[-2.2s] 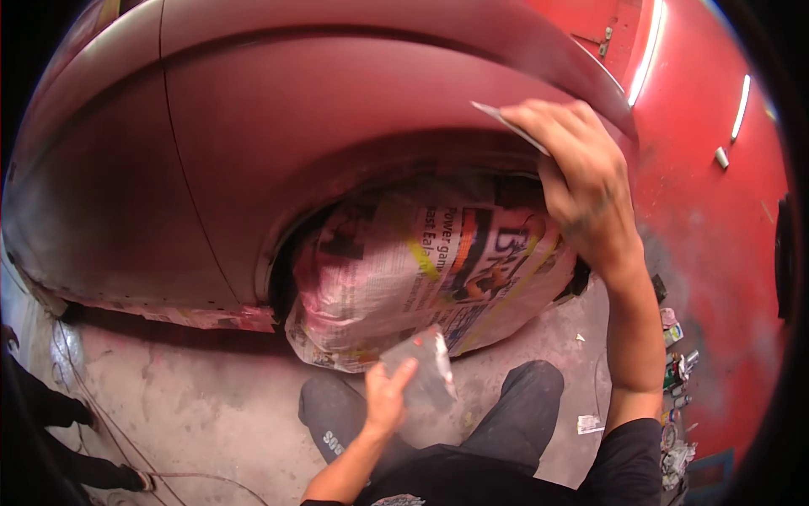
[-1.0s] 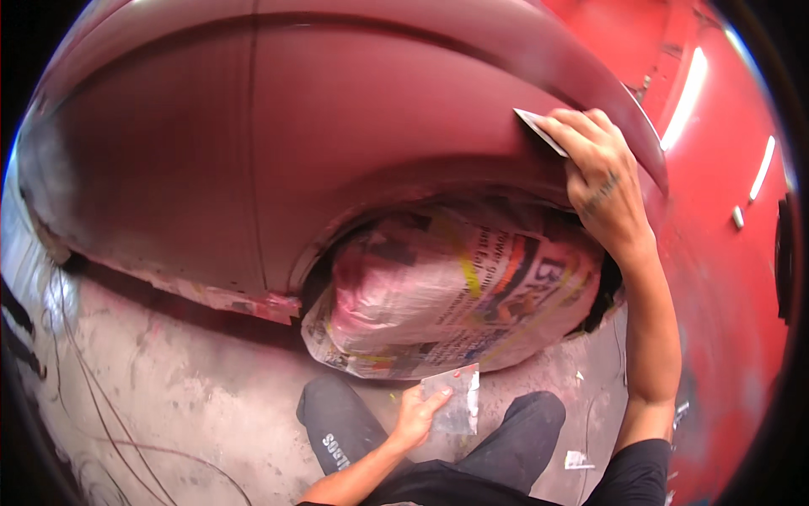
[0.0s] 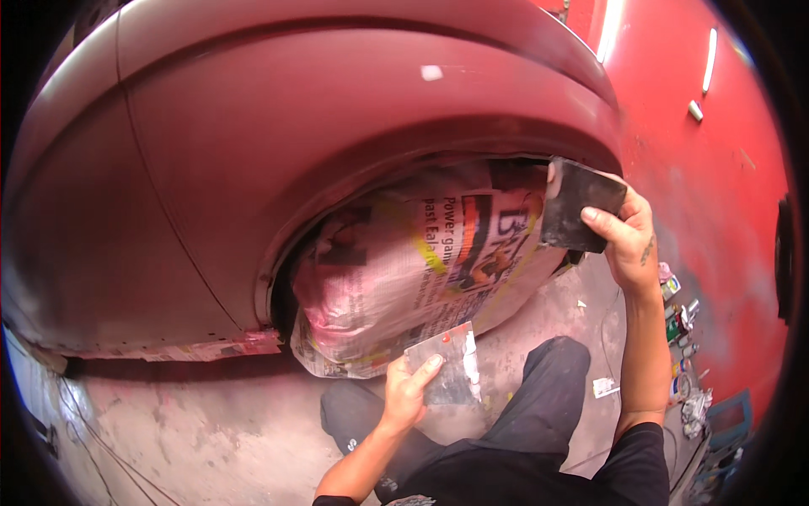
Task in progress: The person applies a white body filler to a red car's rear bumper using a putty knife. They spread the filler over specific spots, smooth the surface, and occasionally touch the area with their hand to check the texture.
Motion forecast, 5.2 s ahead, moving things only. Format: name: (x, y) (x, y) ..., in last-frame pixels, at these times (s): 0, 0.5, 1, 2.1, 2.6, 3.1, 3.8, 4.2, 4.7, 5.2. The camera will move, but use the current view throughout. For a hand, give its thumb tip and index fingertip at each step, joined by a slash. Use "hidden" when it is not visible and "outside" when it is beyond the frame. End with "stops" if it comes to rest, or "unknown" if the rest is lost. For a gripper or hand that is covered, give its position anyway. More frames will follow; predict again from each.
small flat putty knife: (579, 206) (648, 166) (613, 77) (597, 67) (602, 74) (599, 77) (599, 82) (623, 94) (608, 78) (608, 91)
metal mixing plate with filler: (445, 366) (494, 297) (515, 137) (538, 223) (539, 226) (536, 228) (545, 231) (545, 238) (539, 247) (538, 244)
left hand: (437, 362)/(441, 346) (478, 289)/(467, 258) (514, 118)/(493, 90) (535, 210)/(511, 179) (536, 216)/(515, 189) (531, 219)/(510, 192) (541, 225)/(523, 198) (542, 228)/(522, 203) (534, 239)/(516, 214) (530, 234)/(511, 213)
right hand: (590, 213)/(581, 181) (648, 174)/(646, 155) (621, 90)/(613, 75) (611, 77)/(599, 62) (615, 86)/(603, 71) (612, 90)/(599, 73) (611, 94)/(599, 76) (629, 107)/(622, 89) (616, 93)/(608, 76) (619, 107)/(608, 85)

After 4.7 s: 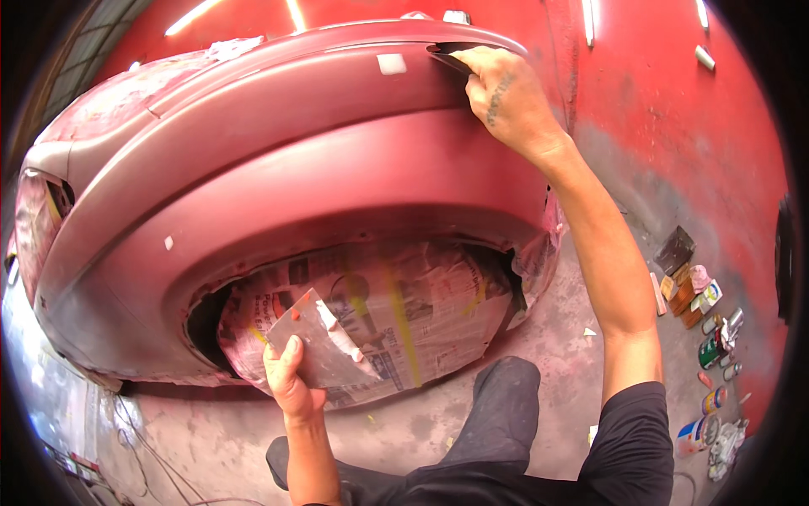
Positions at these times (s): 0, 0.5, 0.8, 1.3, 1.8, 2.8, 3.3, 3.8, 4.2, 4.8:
small flat putty knife: (453, 61) (446, 85) (455, 60) (442, 77) (445, 60) (449, 91) (544, 202) (492, 297) (532, 212) (453, 132)
metal mixing plate with filler: (321, 343) (327, 338) (320, 346) (317, 346) (314, 348) (321, 346) (325, 338) (286, 325) (262, 287) (332, 326)
left hand: (294, 341)/(293, 312) (297, 335)/(295, 309) (291, 343)/(288, 316) (288, 344)/(288, 317) (286, 348)/(284, 320) (293, 346)/(291, 319) (297, 335)/(294, 309) (250, 314)/(246, 283) (229, 285)/(223, 252) (304, 324)/(300, 296)
right hand: (474, 77)/(454, 58) (478, 99)/(444, 75) (484, 75)/(458, 52) (472, 93)/(442, 71) (472, 73)/(444, 55) (474, 109)/(450, 93) (558, 211)/(543, 182) (510, 304)/(503, 229) (540, 219)/(520, 192) (484, 134)/(461, 124)

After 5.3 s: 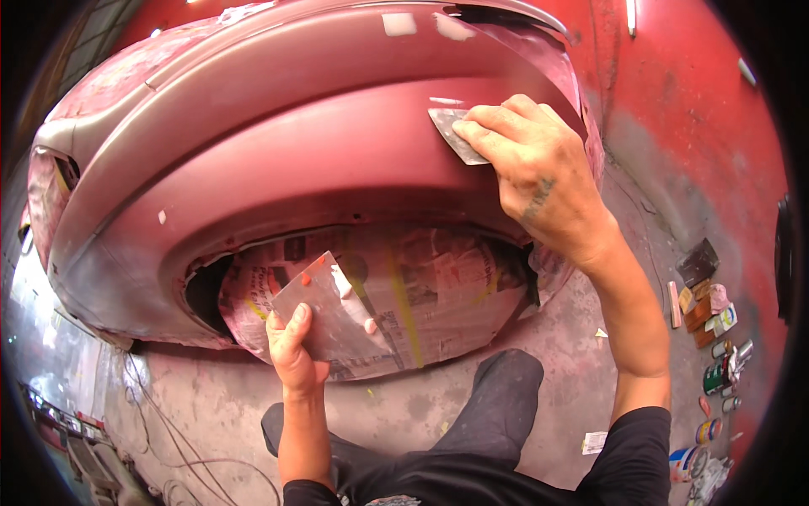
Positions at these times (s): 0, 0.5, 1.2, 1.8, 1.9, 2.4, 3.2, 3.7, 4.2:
small flat putty knife: (460, 134) (462, 131) (467, 158) (366, 175) (334, 170) (289, 139) (295, 156) (297, 160) (281, 197)
metal mixing plate with filler: (331, 311) (325, 319) (315, 325) (311, 339) (307, 340) (279, 337) stops
left hand: (298, 310)/(299, 281) (297, 318)/(299, 287) (288, 322)/(290, 291) (287, 335)/(289, 310) (284, 338)/(285, 312) (258, 335)/(258, 310) stops
right hand: (501, 147)/(472, 125) (501, 150)/(471, 125) (514, 169)/(480, 141) (413, 189)/(373, 157) (379, 180)/(341, 151) (324, 148)/(297, 127) (330, 154)/(299, 142) (346, 157)/(297, 146) (313, 196)/(283, 175)

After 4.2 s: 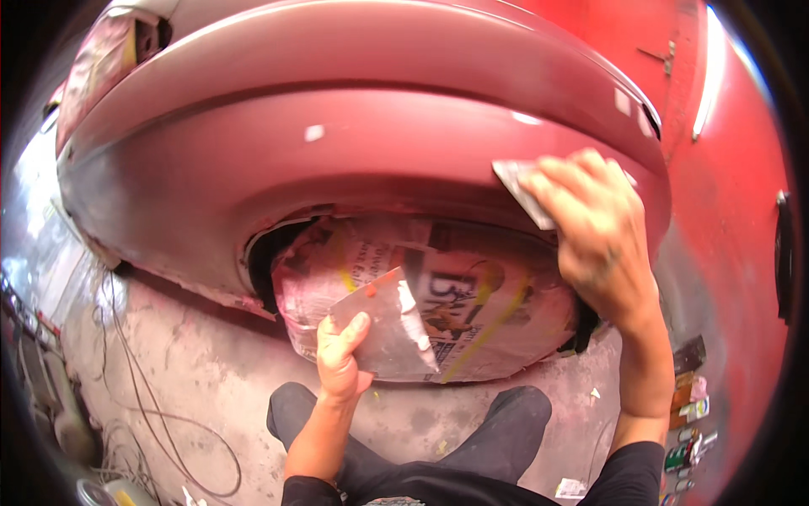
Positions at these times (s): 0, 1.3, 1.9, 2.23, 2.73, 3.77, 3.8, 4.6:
small flat putty knife: (526, 191) (739, 241) hidden hidden hidden (44, 182) (43, 177) (32, 184)
metal mixing plate with filler: (384, 325) (376, 68) hidden hidden hidden (33, 192) (33, 188) (39, 193)
left hand: (362, 318)/(364, 288) (307, 29)/(342, 73) unknown
right hand: (563, 208)/(545, 175) (764, 324)/(742, 235) unknown

